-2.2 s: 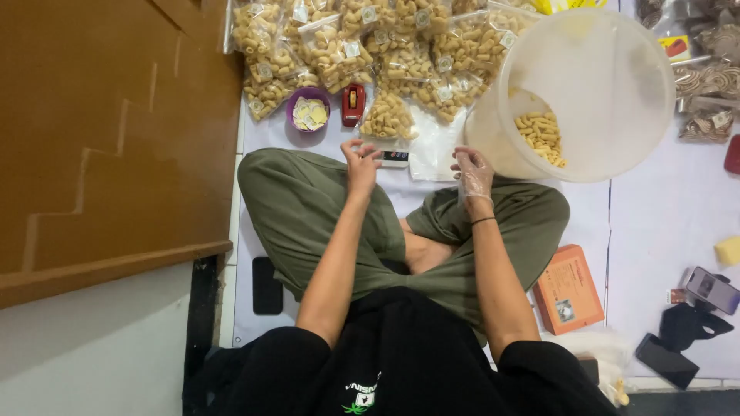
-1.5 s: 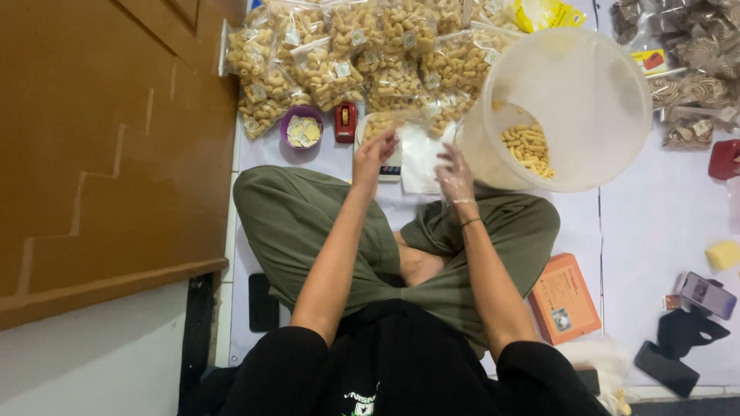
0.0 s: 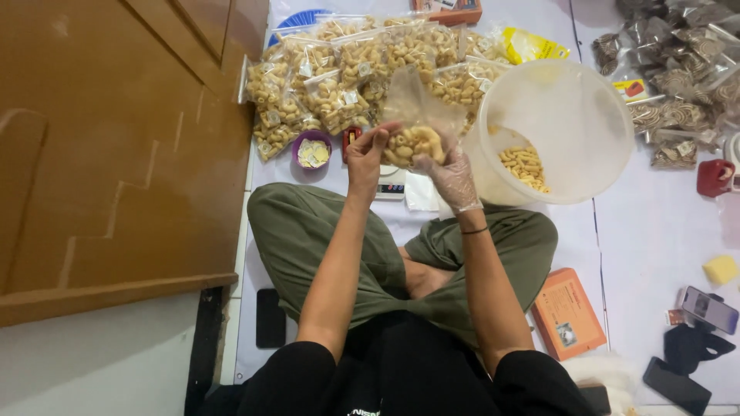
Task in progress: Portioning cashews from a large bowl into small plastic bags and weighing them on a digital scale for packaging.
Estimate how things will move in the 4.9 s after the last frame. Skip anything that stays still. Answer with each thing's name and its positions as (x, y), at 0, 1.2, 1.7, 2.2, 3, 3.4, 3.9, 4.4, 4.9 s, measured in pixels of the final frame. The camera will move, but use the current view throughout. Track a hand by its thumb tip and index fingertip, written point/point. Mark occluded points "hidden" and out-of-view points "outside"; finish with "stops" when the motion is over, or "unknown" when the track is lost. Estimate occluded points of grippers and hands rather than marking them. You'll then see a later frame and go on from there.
small clear plastic bag of cashews: (414, 133) (410, 153) (413, 154) (410, 166) (404, 159) (403, 161) (407, 164) (401, 152) (424, 156)
small paper label: hidden hidden hidden hidden hidden hidden hidden (337, 113) (410, 96)
left hand: (384, 130)/(395, 123) (404, 159)/(403, 138) (402, 146)/(404, 136) (403, 156)/(401, 149) (321, 158)/(323, 149) (338, 159)/(334, 158) (328, 148)/(327, 147) (331, 114)/(330, 113) (417, 126)/(419, 103)
right hand: (405, 157)/(422, 124) (436, 143)/(431, 145) (434, 145)/(428, 146) (421, 149)/(415, 146) (421, 142)/(414, 148) (421, 144)/(414, 148) (422, 147)/(417, 154) (420, 140)/(413, 144) (443, 126)/(426, 141)

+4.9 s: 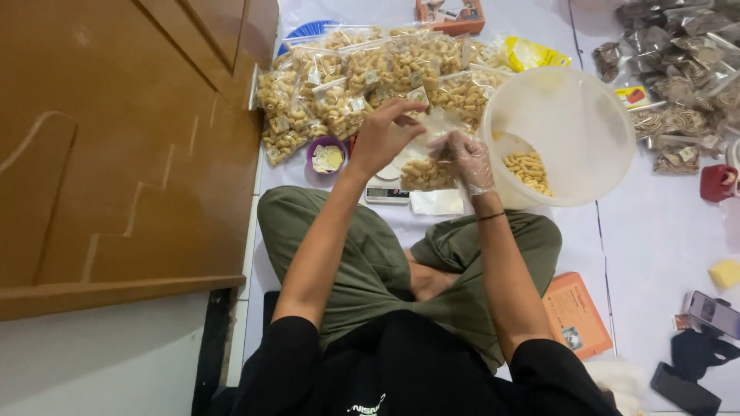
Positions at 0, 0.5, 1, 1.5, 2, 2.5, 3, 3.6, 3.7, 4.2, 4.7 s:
small clear plastic bag of cashews: (430, 159) (451, 122) (440, 131) (429, 141) (426, 149) (420, 153) (413, 155) (422, 146) (425, 134) (421, 137) (414, 154)
small paper label: (417, 101) (409, 103) (400, 107) (363, 128) (382, 144) (401, 158) hidden hidden hidden hidden hidden
left hand: (425, 130)/(427, 108) (460, 93)/(457, 75) (402, 100)/(400, 97) (358, 123)/(359, 117) (395, 148)/(403, 144) (408, 159)/(408, 155) (415, 165)/(415, 157) (345, 106)/(377, 95) (339, 100)/(348, 91) (401, 126)/(425, 117) (417, 131)/(427, 133)
right hand: (449, 130)/(433, 144) (478, 167)/(439, 138) (465, 130)/(455, 129) (466, 137)/(450, 123) (465, 142)/(428, 135) (438, 136)/(421, 134) (431, 141)/(431, 130) (453, 141)/(428, 136) (448, 143)/(432, 128) (453, 149)/(443, 135) (430, 146)/(437, 142)

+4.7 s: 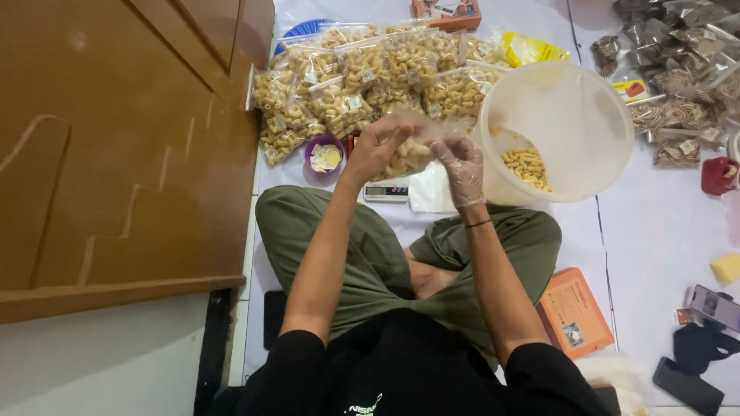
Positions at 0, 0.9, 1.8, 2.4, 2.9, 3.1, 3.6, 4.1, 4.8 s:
small clear plastic bag of cashews: (410, 150) (422, 156) (412, 157) (419, 174) (419, 169) (419, 176) (416, 178) (419, 173) (421, 179)
small paper label: hidden hidden (409, 182) (420, 199) hidden hidden hidden hidden hidden
left hand: (412, 126)/(422, 128) (422, 151)/(419, 145) (395, 135)/(407, 132) (407, 138)/(416, 129) (403, 141)/(411, 128) (406, 146)/(414, 140) (394, 149)/(402, 150) (394, 149)/(406, 146) (423, 156)/(422, 146)
right hand: (427, 141)/(434, 137) (437, 143)/(443, 146) (440, 135)/(439, 133) (450, 131)/(444, 131) (446, 135)/(442, 125) (442, 135)/(439, 133) (439, 142)/(437, 143) (447, 144)/(443, 146) (436, 147)/(437, 147)

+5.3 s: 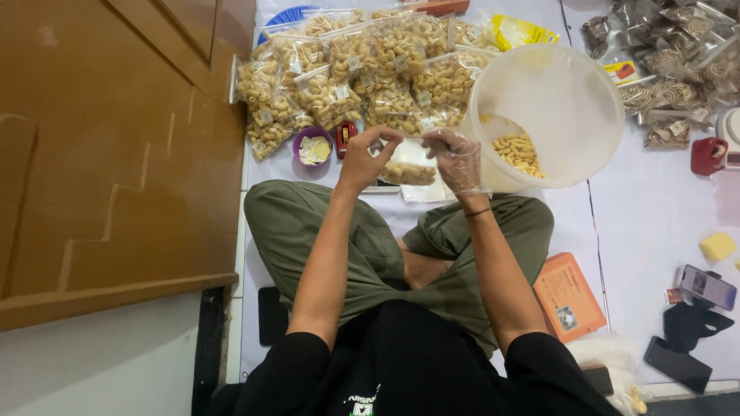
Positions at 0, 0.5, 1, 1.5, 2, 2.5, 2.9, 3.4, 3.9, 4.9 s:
left hand: (402, 140)/(404, 136) (395, 148)/(402, 146) (403, 148)/(397, 145) (404, 144)/(403, 140) (397, 147)/(401, 141) (394, 145)/(395, 140) (387, 136)/(395, 134) (392, 138)/(395, 132) (389, 142)/(390, 135) (377, 140)/(381, 140)
right hand: (430, 135)/(422, 138) (431, 143)/(421, 140) (429, 150)/(416, 145) (426, 145)/(421, 139) (426, 143)/(427, 145) (435, 142)/(431, 146) (442, 139)/(439, 133) (449, 142)/(440, 133) (431, 142)/(433, 132) (427, 141)/(424, 134)

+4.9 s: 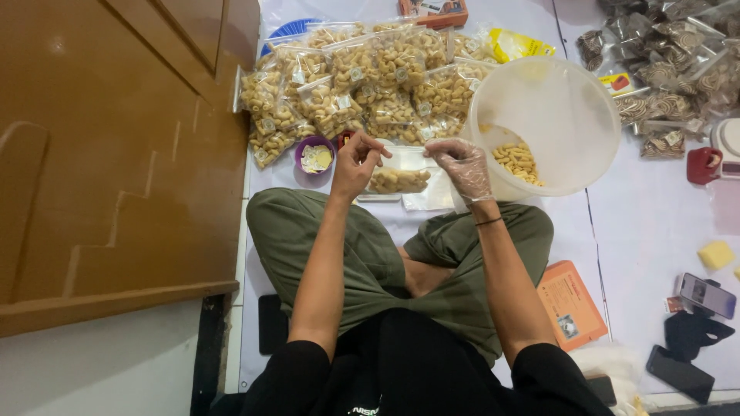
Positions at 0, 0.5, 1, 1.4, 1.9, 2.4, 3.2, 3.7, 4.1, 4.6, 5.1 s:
left hand: (378, 149)/(383, 148) (388, 150)/(387, 141) (386, 146)/(390, 144) (387, 149)/(386, 147) (385, 159)/(388, 155) (386, 153)/(387, 148) (386, 153)/(388, 144) (382, 152)/(386, 147) (378, 152)/(384, 144) (386, 156)/(388, 147) (403, 162)/(406, 160)
right hand: (427, 150)/(424, 143) (426, 148)/(425, 141) (425, 145)/(425, 143) (433, 147)/(432, 141) (427, 152)/(430, 142) (428, 153)/(425, 151) (421, 151)/(424, 142) (427, 149)/(425, 146) (428, 157)/(424, 149) (424, 152)/(430, 140) (416, 159)/(415, 155)

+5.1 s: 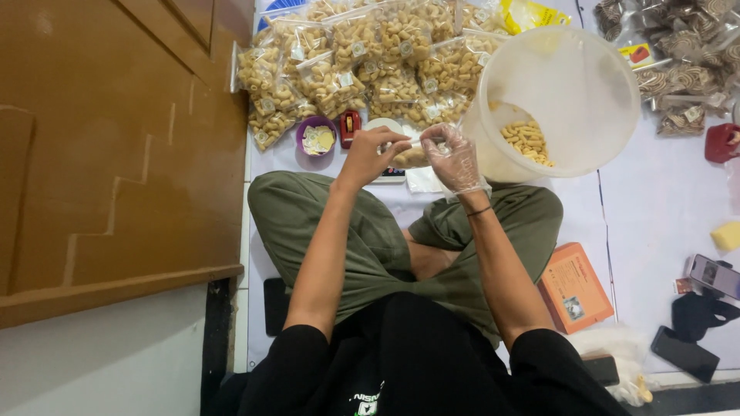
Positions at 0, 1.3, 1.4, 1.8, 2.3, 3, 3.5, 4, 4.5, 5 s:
small clear plastic bag of cashews: (410, 154) (409, 149) (408, 150) (407, 156) (412, 162) stops
left hand: (407, 143)/(411, 141) (337, 138)/(342, 153) (350, 152)/(349, 141) (355, 141)/(343, 133) (345, 135)/(346, 136) (349, 144)/(350, 147) (356, 150)/(356, 150) (347, 143)/(347, 147) (353, 142)/(351, 149) (354, 147)/(351, 153)
right hand: (421, 140)/(420, 136) (425, 122)/(428, 126) (424, 126)/(426, 131) (423, 133)/(426, 138) (428, 139)/(431, 142) (432, 149)/(435, 152) (438, 148)/(440, 154) (441, 144)/(443, 147) (438, 148)/(440, 150) (434, 145)/(437, 150)

